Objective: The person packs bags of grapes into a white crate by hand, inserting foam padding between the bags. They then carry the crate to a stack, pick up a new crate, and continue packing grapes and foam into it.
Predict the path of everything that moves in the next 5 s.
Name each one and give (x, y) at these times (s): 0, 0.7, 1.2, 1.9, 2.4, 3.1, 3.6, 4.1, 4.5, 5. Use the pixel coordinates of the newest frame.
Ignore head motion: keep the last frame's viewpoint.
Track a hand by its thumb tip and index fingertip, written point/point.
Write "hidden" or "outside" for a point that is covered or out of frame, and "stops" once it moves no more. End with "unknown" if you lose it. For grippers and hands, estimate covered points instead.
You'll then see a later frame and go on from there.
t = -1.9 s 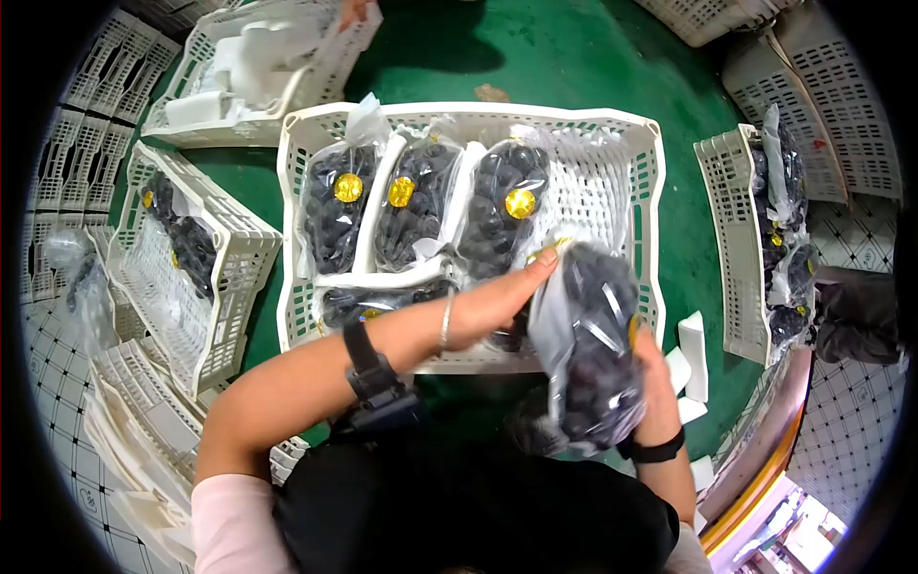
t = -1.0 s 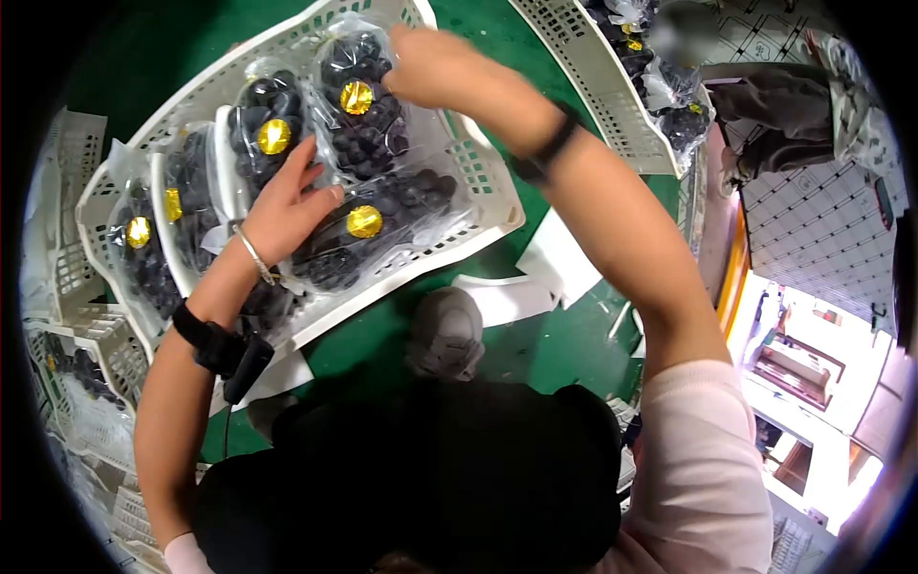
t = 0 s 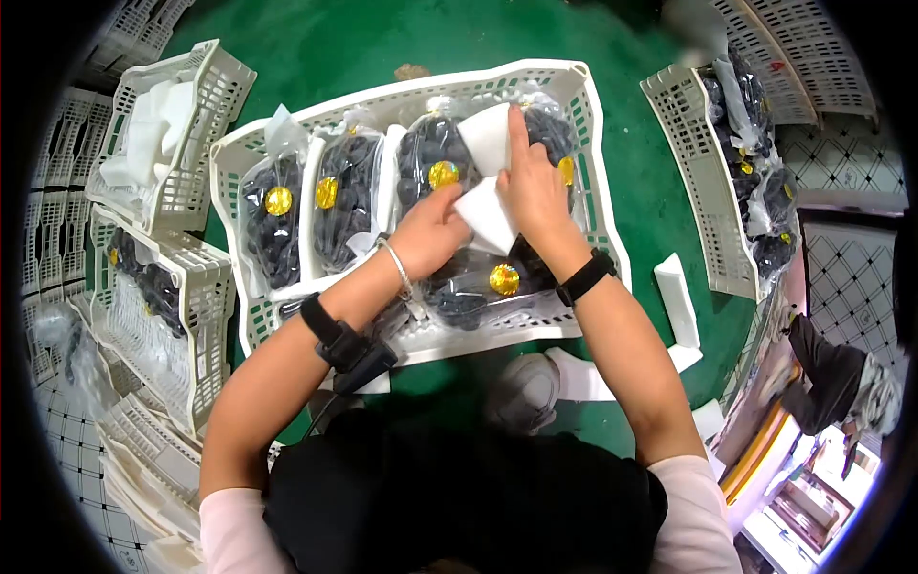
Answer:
white plastic crate: (419, 215) (419, 215) (419, 215) (420, 230) (451, 192) hidden hidden hidden hidden hidden
bag of dark grapes: (549, 151) (549, 151) (549, 151) (532, 161) (847, 123) hidden hidden hidden hidden hidden
white foam strip: (488, 175) (479, 130) (479, 139) (485, 165) (739, 86) hidden hidden hidden hidden hidden
left hand: (466, 226)/(468, 195) (467, 265)/(465, 223) (180, 248)/(185, 234) (237, 271)/(235, 266) unknown
right hand: (506, 178)/(526, 113) (476, 165)/(483, 154) (489, 198)/(487, 183) (590, 187)/(590, 193) (782, 236)/(772, 236) unknown

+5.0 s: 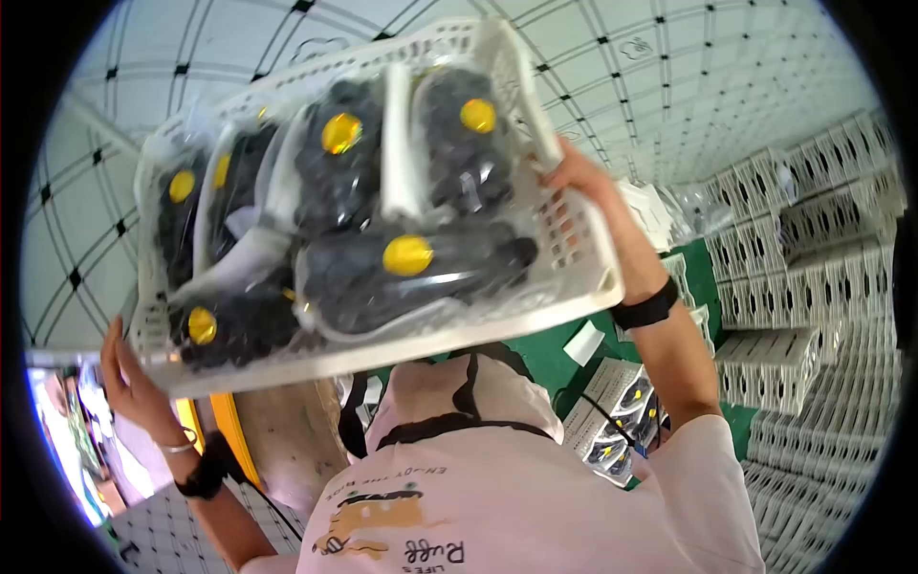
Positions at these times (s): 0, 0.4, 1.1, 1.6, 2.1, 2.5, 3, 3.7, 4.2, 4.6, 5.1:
white plastic crate: (366, 215) (447, 203) (781, 341) hidden hidden hidden hidden hidden hidden hidden hidden
bag of dark grapes: hidden hidden (635, 391) (635, 391) (635, 391) (635, 391) (635, 391) (645, 399) (658, 388) (653, 389) (651, 396)
left hand: (120, 348)/(118, 326) (125, 340)/(126, 325) (764, 329)/(754, 327) (663, 368)/(659, 369) (634, 389)/(637, 389) (632, 393)/(635, 391) (640, 390)/(641, 389) (652, 377)/(649, 378) (665, 374)/(660, 388) (661, 383)/(652, 392) (647, 394)/(647, 395)
right hand: (550, 174)/(521, 139) (548, 180)/(520, 133) (674, 350)/(665, 344) (630, 413)/(628, 414) (629, 406)/(631, 407) (629, 400)/(634, 402) (625, 391)/(641, 403) (645, 405)/(645, 409) (645, 395)/(651, 400) (640, 398)/(642, 402) (649, 408)/(652, 415)

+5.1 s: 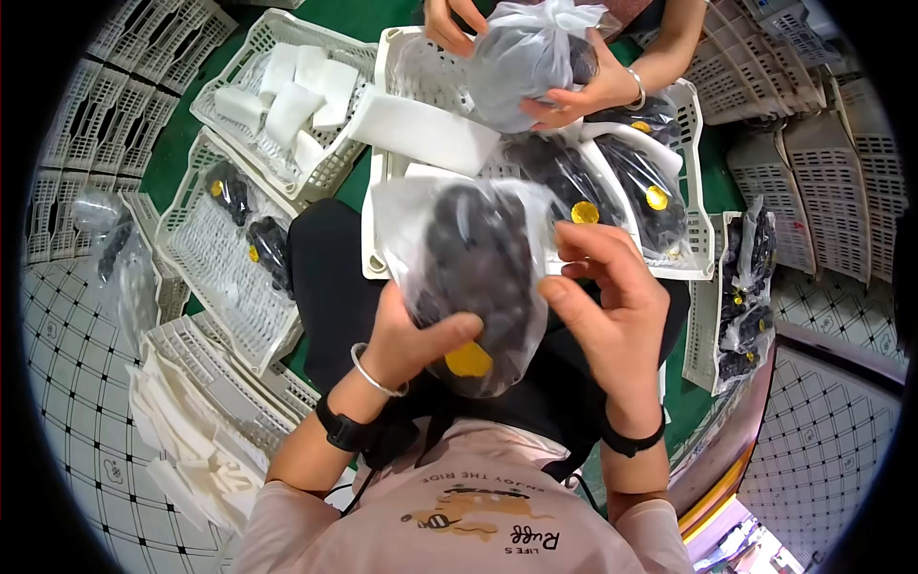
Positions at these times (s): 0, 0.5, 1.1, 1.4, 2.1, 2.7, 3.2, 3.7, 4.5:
bag of dark grapes: (470, 280) (479, 301) (305, 323) (201, 294) (252, 300) stops
bag of dark grapes: (562, 179) (562, 179) (562, 179) (562, 179) (553, 183) (582, 182) (454, 278) (506, 243) (491, 226)
left hand: (478, 324)/(469, 252) (497, 349)/(475, 273) (240, 333)/(272, 303) (190, 290)/(198, 288) (218, 290)/(207, 277) (404, 297)/(417, 258) (359, 240)/(448, 221) (401, 218)/(493, 215) (462, 270)/(459, 206)
right hand: (544, 285)/(564, 232) (516, 297)/(537, 259) (576, 217)/(590, 184) (597, 212)/(602, 194) (574, 228)/(593, 178) (601, 182)/(601, 172) (522, 376)/(537, 309) (506, 350)/(557, 272) (548, 348)/(579, 299)

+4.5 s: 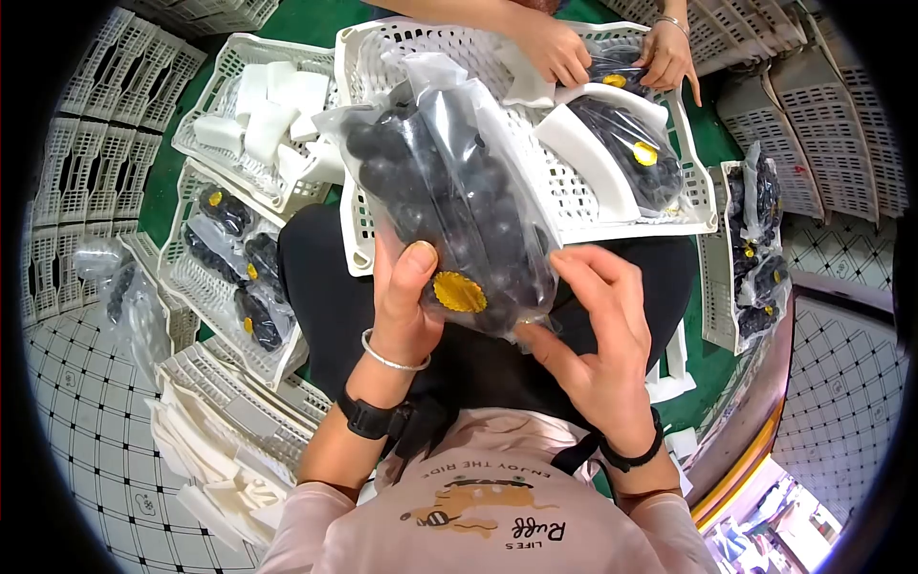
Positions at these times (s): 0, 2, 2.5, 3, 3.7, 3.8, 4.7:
bag of dark grapes: (452, 201) hidden hidden (472, 357) (217, 279) (199, 283) (219, 277)
left hand: (426, 251)/(425, 188) (600, 323)/(585, 255) (605, 321)/(590, 256) (444, 329)/(450, 278) (169, 300)/(183, 266) (156, 301)/(167, 273) (198, 275)/(189, 277)
right hand: (535, 323)/(556, 264) (528, 262)/(536, 246) (570, 259)/(561, 235) (546, 316)/(550, 282) (545, 246)/(550, 220) (539, 244)/(548, 218) (527, 220)/(533, 206)

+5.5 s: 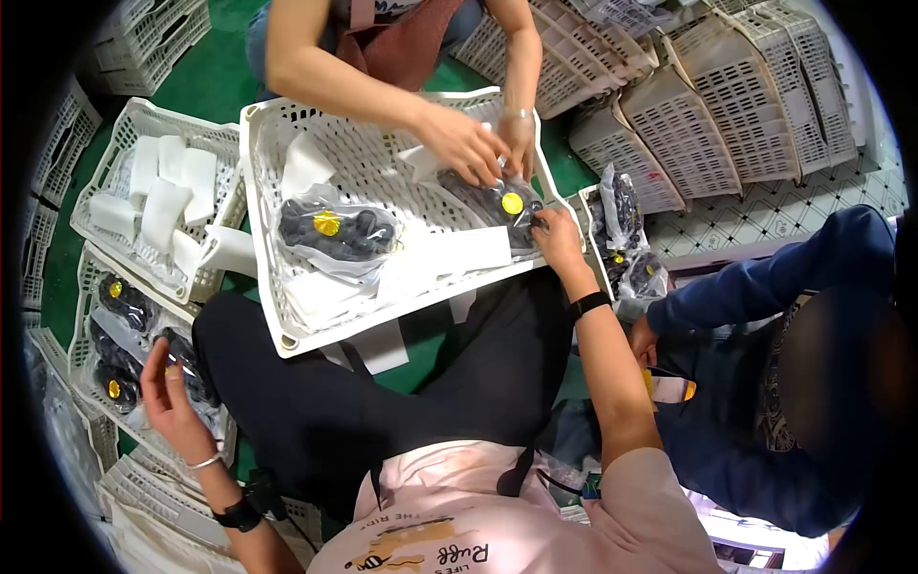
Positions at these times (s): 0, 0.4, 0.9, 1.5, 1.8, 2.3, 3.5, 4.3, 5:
bag of dark grapes: (337, 232) (337, 232) (337, 232) (329, 230) (398, 207) (549, 247) (439, 239) (316, 232) (302, 178)
white foam strip: (323, 298) (323, 298) (323, 298) (323, 298) (323, 298) (370, 276) hidden (342, 278) (342, 278)
left hand: (167, 367)/(155, 344) (285, 341)/(286, 318) (310, 326)/(311, 308) (328, 323)/(328, 306) (328, 323)/(322, 302) (361, 311)/(342, 262) (397, 282)/(372, 242) (317, 317)/(302, 281) (304, 243)/(297, 222)
right hand: (536, 230)/(539, 216) (513, 225)/(530, 220) (526, 209)/(534, 205) (353, 255)/(354, 206) (432, 198)/(415, 181) (567, 295)/(576, 269) (499, 242)/(459, 231) (321, 253)/(328, 224) (323, 201)/(329, 171)

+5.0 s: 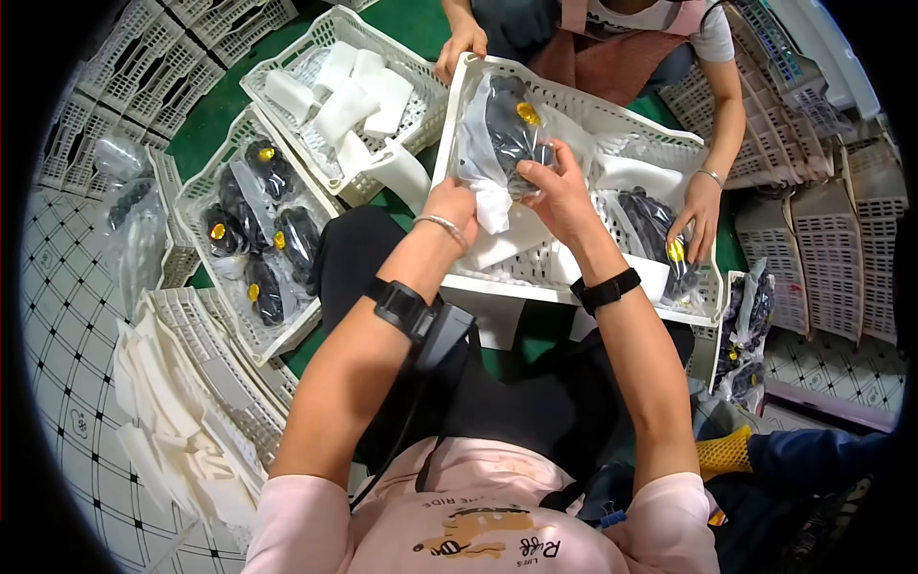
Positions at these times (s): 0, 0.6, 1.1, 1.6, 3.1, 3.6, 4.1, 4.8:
bag of dark grapes: (505, 136) (529, 144) (506, 151) (505, 209) (509, 184) stops
white foam strip: (509, 241) (509, 241) (509, 241) (547, 212) (528, 192) (522, 198) (515, 185) (538, 204)
white foam strip: (624, 273) (624, 273) (624, 273) (624, 273) (624, 273) (598, 260) (736, 268) (538, 307)
left hand: (482, 194)/(482, 173) (477, 129)/(494, 155) (477, 150)/(473, 136) (489, 193)/(464, 201) (521, 230)/(521, 214) (520, 240)/(510, 219) (518, 245)/(514, 217) (503, 274)/(507, 239)
right hand: (523, 162)/(534, 140) (532, 194)/(546, 156) (521, 227)/(525, 216) (535, 221)/(574, 165) (537, 262)/(526, 235) (608, 275)/(617, 259) (741, 260)/(742, 262) (557, 282)/(573, 253)

